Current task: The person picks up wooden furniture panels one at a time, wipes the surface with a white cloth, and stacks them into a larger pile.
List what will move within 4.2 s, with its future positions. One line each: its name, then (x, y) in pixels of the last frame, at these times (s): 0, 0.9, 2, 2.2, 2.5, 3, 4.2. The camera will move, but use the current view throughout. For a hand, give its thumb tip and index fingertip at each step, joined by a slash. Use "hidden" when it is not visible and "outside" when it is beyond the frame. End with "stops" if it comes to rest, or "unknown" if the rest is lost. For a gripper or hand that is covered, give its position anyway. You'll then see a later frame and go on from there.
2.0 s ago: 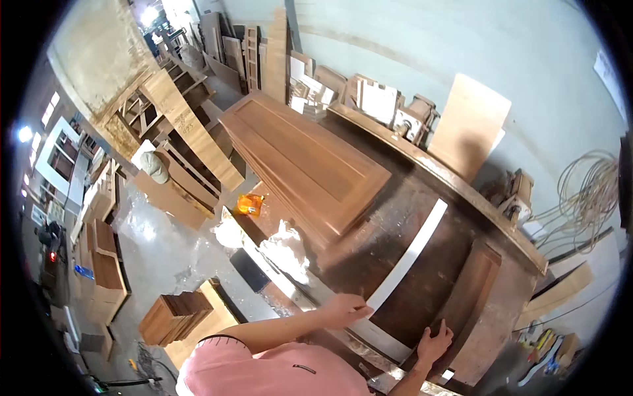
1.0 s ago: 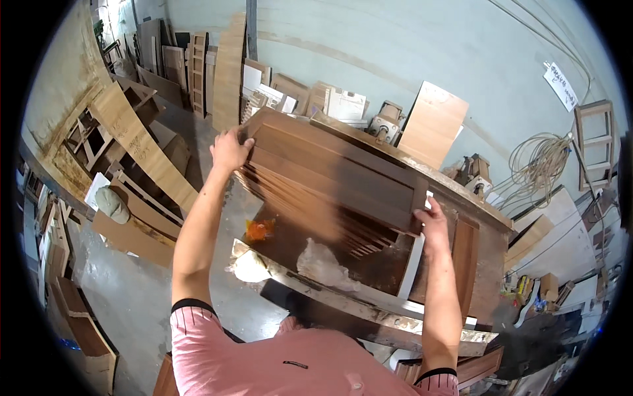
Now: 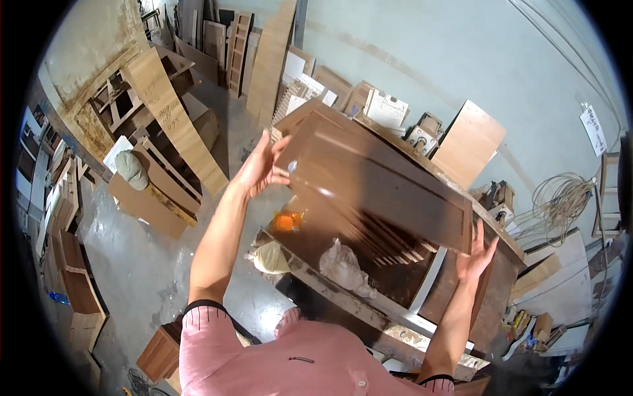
brown wooden door panel: (381, 184) (380, 183) (391, 180) (393, 181) (396, 183) (407, 189) (404, 193)
white cloth: (344, 267) (379, 281) (322, 185) (317, 198) (318, 182) (327, 193) (333, 130)
left hand: (265, 129)/(290, 140) (260, 218)/(264, 210) (316, 179)/(305, 146) (315, 193)/(308, 157) (318, 187)/(312, 155) (329, 194)/(324, 165) (303, 132)/(299, 121)
right hand: (498, 237)/(478, 218) (389, 275)/(394, 266) (300, 163)/(308, 150) (307, 182)/(312, 166) (301, 177)/(308, 159) (308, 194)/(319, 173) (320, 113)/(332, 106)

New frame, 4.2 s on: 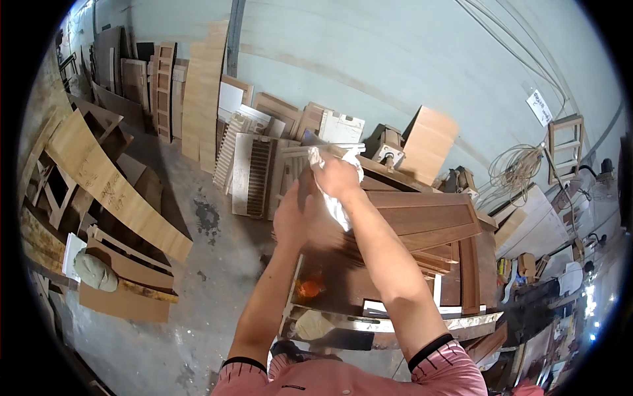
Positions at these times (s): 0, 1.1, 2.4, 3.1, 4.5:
brown wooden door panel: (404, 218) (411, 219) (386, 210) (404, 204) (461, 227)
white cloth: (334, 183) (404, 291) (401, 305) stops
left hand: (310, 197)/(296, 182) (324, 229)/(317, 207) (309, 186)/(295, 165) (310, 176)/(307, 156) (288, 211)/(289, 180)
right hand: (317, 167)/(323, 154) (390, 306)/(401, 288) (448, 231)/(449, 233) (460, 238)/(465, 232) (437, 261)/(453, 242)

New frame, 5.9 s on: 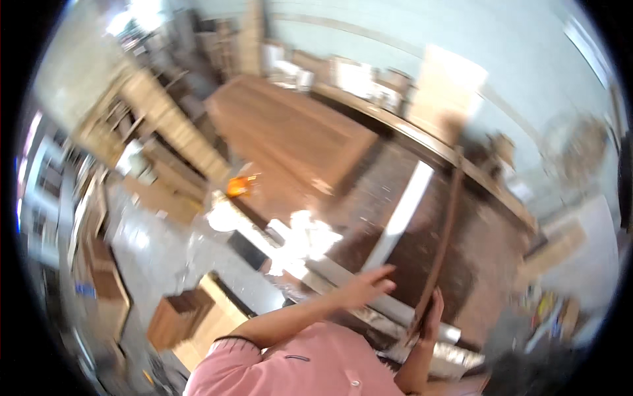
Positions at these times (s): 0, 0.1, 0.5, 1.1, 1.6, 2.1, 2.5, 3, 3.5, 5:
brown wooden door panel: (445, 243) (440, 217) (315, 160) (191, 198) (245, 181) (260, 136) (245, 134) (263, 139) (208, 158) (363, 182)
white cloth: (307, 240) (307, 240) (307, 240) (307, 240) (307, 240) (307, 240) (307, 240) (307, 240) (307, 240) (452, 223)
left hand: (389, 286)/(389, 268) (411, 291)/(417, 262) (257, 167)/(265, 152) (131, 189)/(151, 158) (215, 176)/(232, 163) (243, 132)/(258, 130) (209, 147)/(232, 134) (217, 170)/(246, 152) (211, 178)/(240, 165) (306, 182)/(294, 168)
right hand: (437, 293)/(436, 287) (431, 279)/(429, 270) (407, 237)/(427, 205) (352, 255)/(369, 222) (337, 249)/(328, 238) (394, 208)/(403, 171) (367, 252)/(377, 234) (367, 265)/(380, 249) (403, 265)/(405, 254) (435, 213)/(450, 208)

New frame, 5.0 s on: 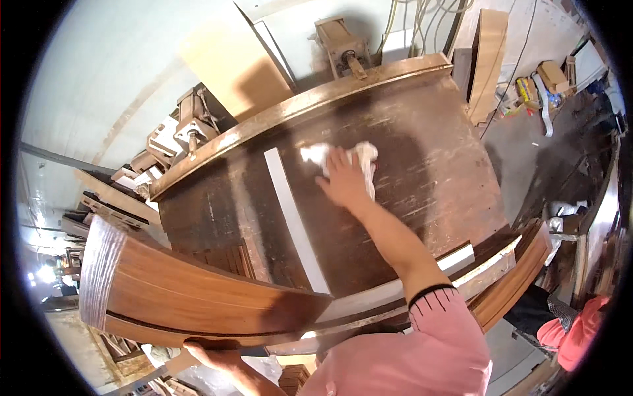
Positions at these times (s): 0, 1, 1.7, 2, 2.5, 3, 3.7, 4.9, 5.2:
brown wooden door panel: (203, 297) (227, 276) (334, 201) (333, 207) (337, 208) (335, 205) (331, 208) (332, 208) (292, 194)
white cloth: (348, 163) (457, 211) (457, 217) stops
left hand: (181, 344)/(179, 322) (200, 332)/(205, 306) (322, 255)/(311, 241) (324, 259)/(313, 247) (314, 201)/(287, 189) (317, 205)/(290, 192) (315, 205)/(288, 192) (314, 264)/(304, 251) (312, 229)/(309, 220)
right hand: (320, 179)/(331, 155) (435, 214)/(443, 196) (363, 232)/(375, 205) (361, 239)/(362, 219) (344, 183)/(352, 160) (341, 185)/(345, 170) (338, 186)/(342, 171) (360, 243)/(373, 227) (334, 282)/(333, 268)

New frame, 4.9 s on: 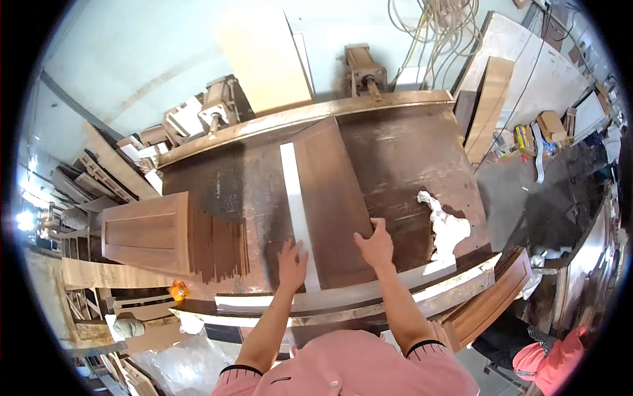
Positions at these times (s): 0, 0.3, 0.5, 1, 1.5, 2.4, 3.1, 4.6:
brown wooden door panel: (334, 203) (302, 184) (294, 212) (207, 194) (137, 240) (137, 231) stops
brown wooden door panel: (490, 300) (490, 300) (490, 300) (490, 300) (490, 300) (490, 300) (486, 298) (333, 206)
left hand: (308, 253)/(300, 240) (316, 212)/(313, 209) (291, 225)/(287, 214) (190, 270)/(184, 245) (116, 255)/(121, 255) (270, 317)/(279, 321) (306, 285)/(300, 269) (321, 296)/(316, 283)
right hand: (355, 237)/(369, 225) (329, 263)/(330, 250) (342, 281)/(349, 268) (370, 290)/(361, 271) (182, 203)/(202, 177) (385, 309)/(390, 303) (465, 327)/(464, 333) (357, 251)/(362, 234)

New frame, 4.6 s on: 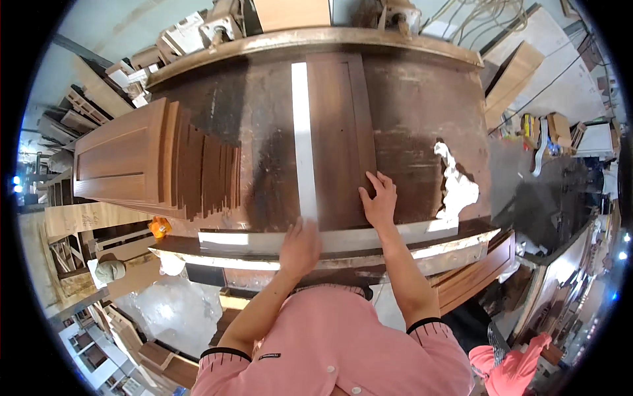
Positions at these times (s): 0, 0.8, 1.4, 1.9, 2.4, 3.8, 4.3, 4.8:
brown wooden door panel: (341, 139) (343, 133) (344, 134) (341, 136) (344, 135) (320, 124) (94, 170) (87, 190)
left hand: (318, 239)/(314, 224) (333, 127)/(310, 103) stops
right hand: (362, 193)/(371, 175) (358, 114)/(365, 102) (358, 115)/(365, 105) (357, 116)/(364, 106) (359, 115)/(366, 104) (366, 230)/(380, 214) (354, 270)/(331, 218) (122, 178)/(143, 127)

